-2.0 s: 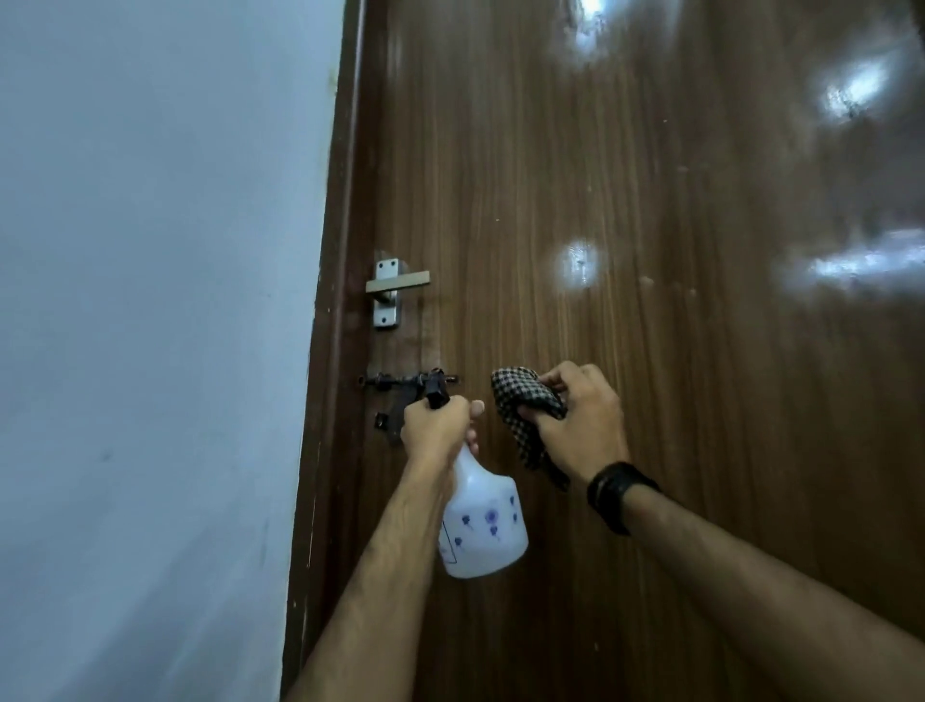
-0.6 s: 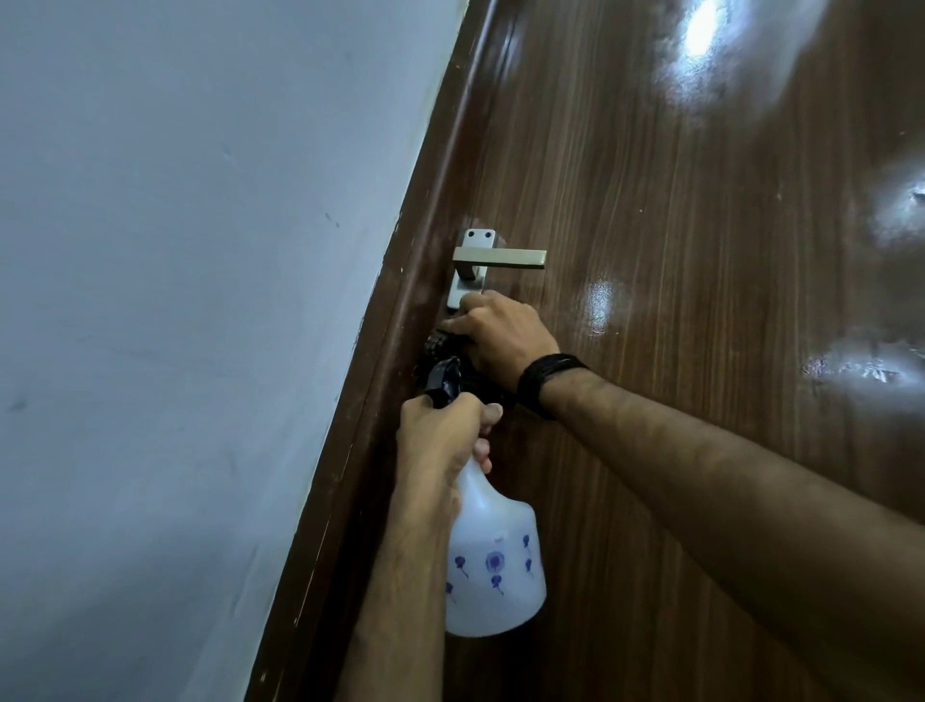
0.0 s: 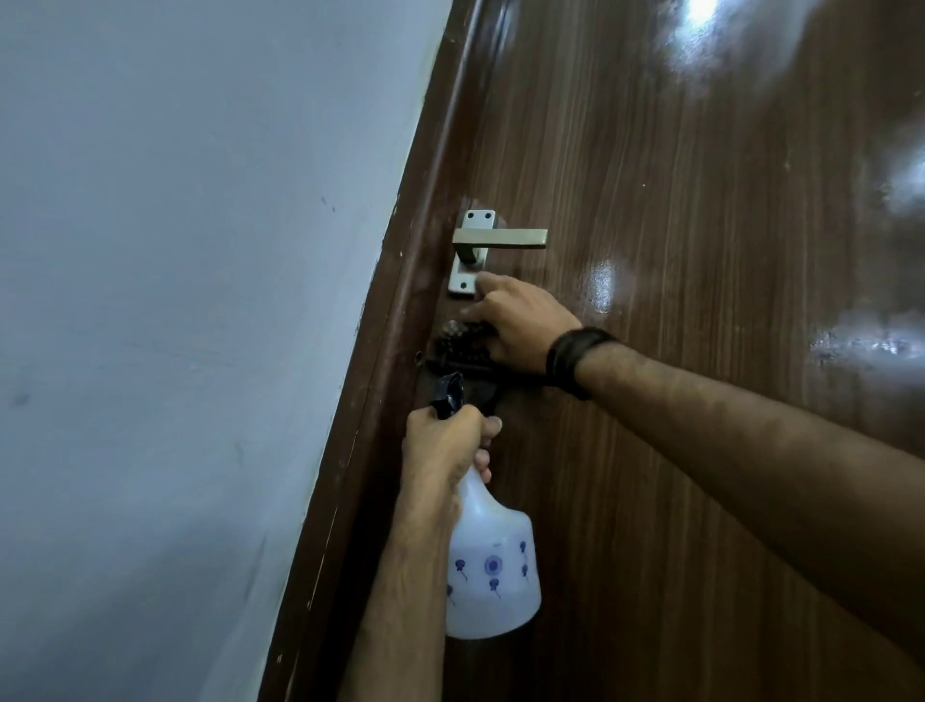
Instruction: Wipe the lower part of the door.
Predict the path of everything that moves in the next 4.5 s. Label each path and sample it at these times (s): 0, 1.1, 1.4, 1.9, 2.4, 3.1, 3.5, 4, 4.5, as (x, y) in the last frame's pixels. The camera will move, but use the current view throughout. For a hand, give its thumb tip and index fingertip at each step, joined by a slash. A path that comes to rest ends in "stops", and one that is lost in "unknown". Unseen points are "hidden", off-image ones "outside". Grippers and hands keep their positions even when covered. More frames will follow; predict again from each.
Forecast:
white spray bottle: (487, 547) (477, 558) (438, 590) (423, 580) (493, 527) outside outside (845, 480) (902, 529)
checkered cloth: (462, 340) (489, 328) (554, 352) (564, 460) (540, 336) outside outside (881, 329) outside
left hand: (491, 426)/(490, 422) (495, 434)/(494, 431) (477, 473)/(476, 465) (470, 467)/(468, 456) (527, 392)/(528, 384) (867, 556)/(862, 546) outside (890, 374)/(903, 354) outside
right hand: (474, 333)/(456, 320) (497, 323)/(491, 297) (571, 359)/(573, 321) (584, 490)/(590, 436) (552, 363)/(560, 332) outside outside (899, 342)/(893, 304) outside

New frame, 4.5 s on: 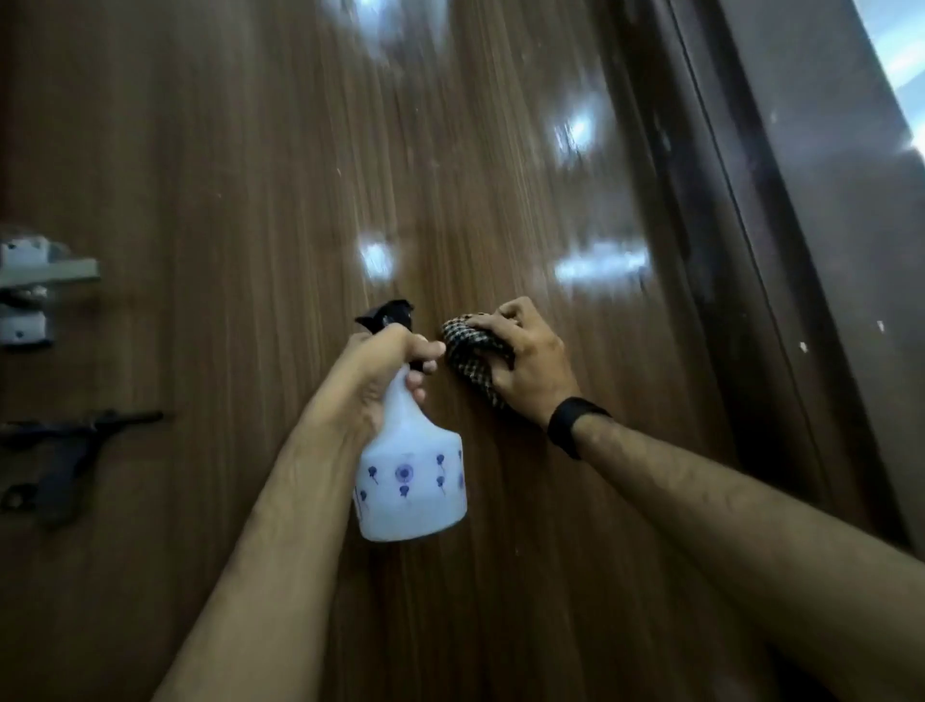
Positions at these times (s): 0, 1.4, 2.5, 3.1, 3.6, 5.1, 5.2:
white spray bottle: (408, 456) (609, 566) (598, 373) (578, 283) (556, 144) outside outside
checkered cloth: (471, 349) (670, 418) (641, 222) (618, 151) (601, 69) outside outside
left hand: (439, 355)/(430, 346) (643, 457)/(636, 446) (647, 308)/(641, 299) (612, 208)/(608, 200) (595, 93)/(589, 85) outside outside
right hand: (493, 354)/(475, 322) (675, 423)/(691, 402) (663, 232)/(662, 211) (639, 160)/(639, 146) (621, 89)/(619, 63) outside outside

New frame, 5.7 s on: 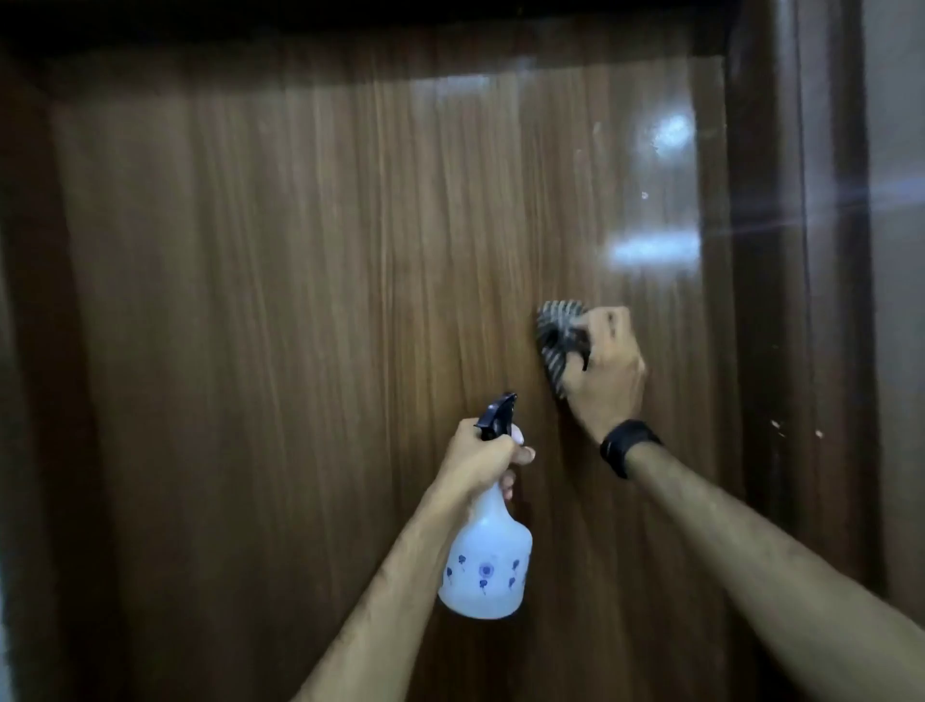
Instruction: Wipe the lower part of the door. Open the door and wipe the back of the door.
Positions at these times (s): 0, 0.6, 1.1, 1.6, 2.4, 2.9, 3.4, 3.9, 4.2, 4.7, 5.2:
white spray bottle: (487, 547) (369, 407) (286, 456) outside outside outside outside outside outside outside outside
checkered cloth: (558, 339) (402, 270) (352, 282) (311, 599) outside outside outside outside outside outside outside
brown wooden door: (397, 405) (397, 405) (397, 405) (397, 405) (397, 405) (397, 405) (397, 405) (330, 680) (358, 669) (416, 606) (437, 551)
left hand: (520, 456)/(519, 445) (394, 314)/(396, 309) (304, 358)/(306, 353) (222, 641)/(205, 644) outside outside outside outside outside outside outside
right hand: (581, 354)/(577, 332) (424, 294)/(420, 274) (383, 296)/(371, 273) (346, 610)/(330, 588) outside outside outside outside outside (298, 670)/(306, 696) (347, 625)/(350, 648)

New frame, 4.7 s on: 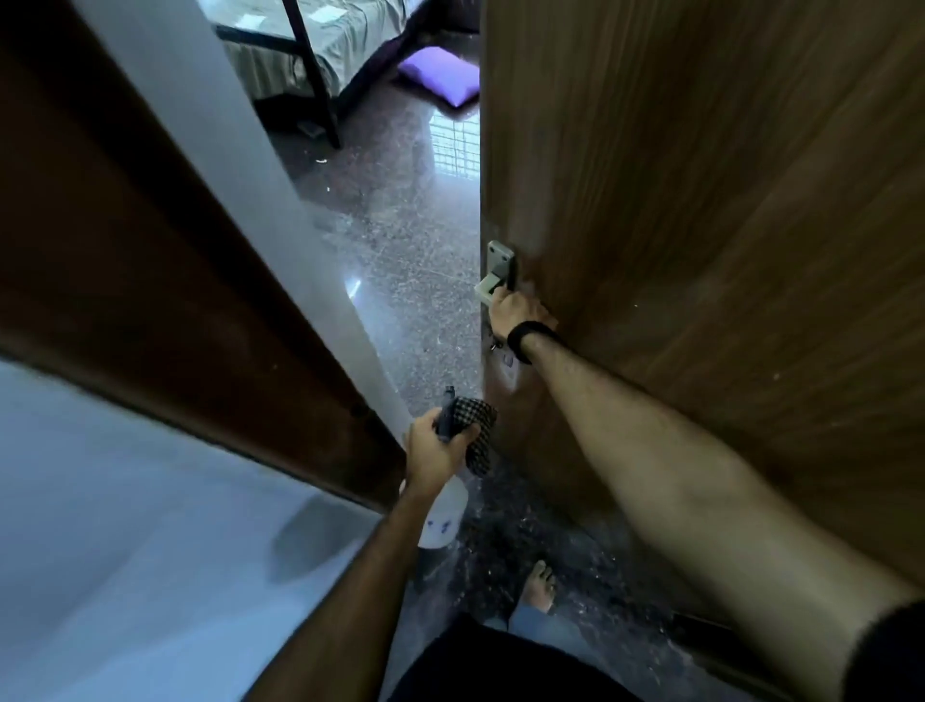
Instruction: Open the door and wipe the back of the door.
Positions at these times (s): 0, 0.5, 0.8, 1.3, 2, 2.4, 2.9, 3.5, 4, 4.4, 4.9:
white spray bottle: (444, 507) (495, 393) (534, 321) (574, 235) (617, 171) (595, 159) (555, 157) (552, 177) (549, 211) (555, 262) (587, 317)
checkered cloth: (474, 428) (523, 330) (562, 268) (618, 202) (676, 165) (647, 163) (594, 172) (560, 203) (545, 242) (534, 296) (544, 350)
brown wooden door: (708, 275) (791, 135) (815, 93) (893, 104) outside (901, 159) (724, 108) (650, 214) (635, 312) (678, 409) (694, 503)
left hand: (478, 427)/(461, 437) (523, 328)/(508, 334) (564, 270)/(552, 272) (617, 200)/(608, 202) (675, 166)/(665, 158) (648, 163)/(642, 158) (594, 171)/(596, 168) (560, 203)/(567, 200) (549, 237)/(560, 245) (538, 289)/(552, 306) (549, 343)/(560, 366)
right hand: (505, 284)/(508, 307) (564, 238)/(559, 263) (609, 218)/(597, 247) (712, 178)/(690, 213) (762, 170)/(733, 187) (713, 175)/(702, 206) (611, 130)/(614, 136) (557, 218)/(576, 225) (504, 277)/(524, 300) (484, 335)/(499, 364) (482, 369)/(485, 399)

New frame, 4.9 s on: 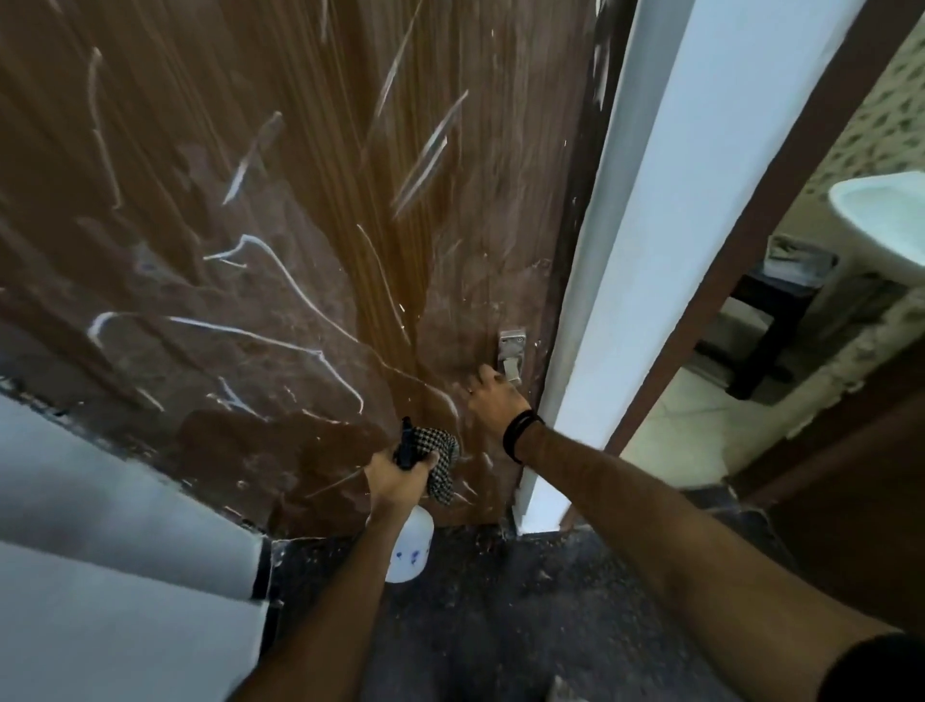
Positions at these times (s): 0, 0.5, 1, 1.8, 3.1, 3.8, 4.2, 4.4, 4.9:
white spray bottle: (409, 540) (420, 526) (433, 505) (389, 505) outside outside outside outside outside
checkered cloth: (437, 457) (447, 447) (458, 430) (407, 415) outside hidden hidden outside hidden
brown wooden door: (318, 261) (319, 253) (335, 249) outside stops
left hand: (434, 459)/(416, 453) (446, 447)/(427, 442) (456, 430)/(435, 430) (407, 422)/(381, 423) outside unknown
right hand: (475, 397)/(460, 381) (478, 395)/(473, 387) (482, 388)/(482, 387) (410, 447)/(405, 390) outside unknown

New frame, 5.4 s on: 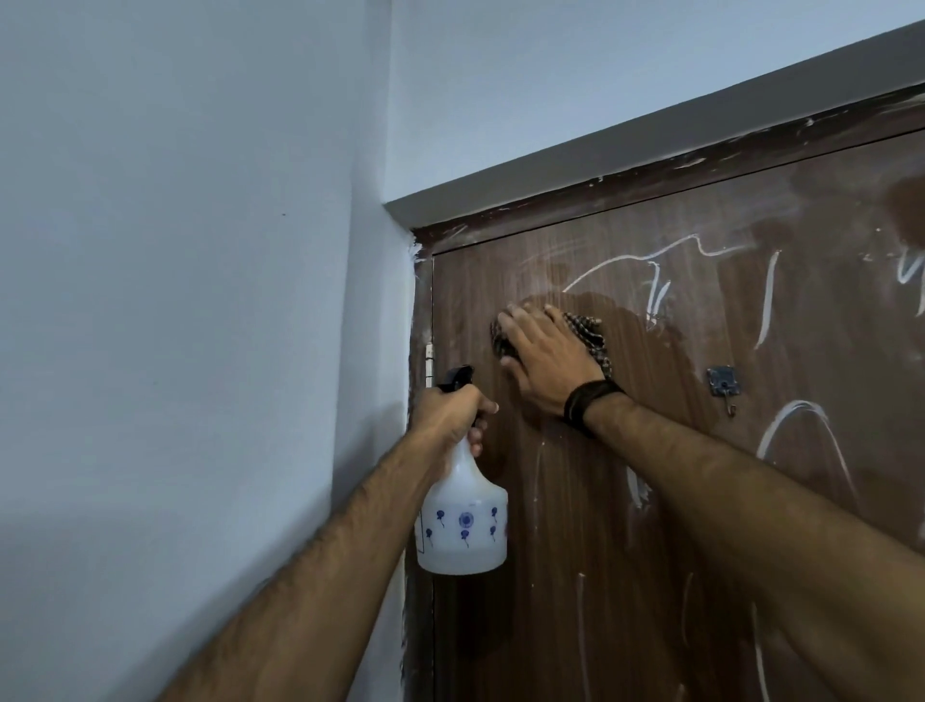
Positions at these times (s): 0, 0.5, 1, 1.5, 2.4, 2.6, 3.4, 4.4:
white spray bottle: (461, 508) (447, 494) (411, 503) (412, 496) (430, 489) (450, 461) (535, 435) (501, 409)
checkered cloth: (561, 340) (555, 378) (512, 396) (493, 307) (527, 354) (555, 369) (657, 298) (639, 302)
left hand: (490, 411)/(490, 408) (486, 402)/(481, 399) (448, 412)/(449, 410) (444, 403)/(444, 399) (468, 394)/(470, 396) (492, 368)/(493, 367) (584, 350)/(579, 346) (546, 328)/(547, 328)
right hand: (507, 357)/(505, 316) (503, 394)/(496, 365) (465, 421)/(457, 393) (452, 321)/(448, 295) (493, 368)/(485, 335) (524, 385)/(509, 348) (644, 303)/(660, 282) (575, 318)/(573, 280)

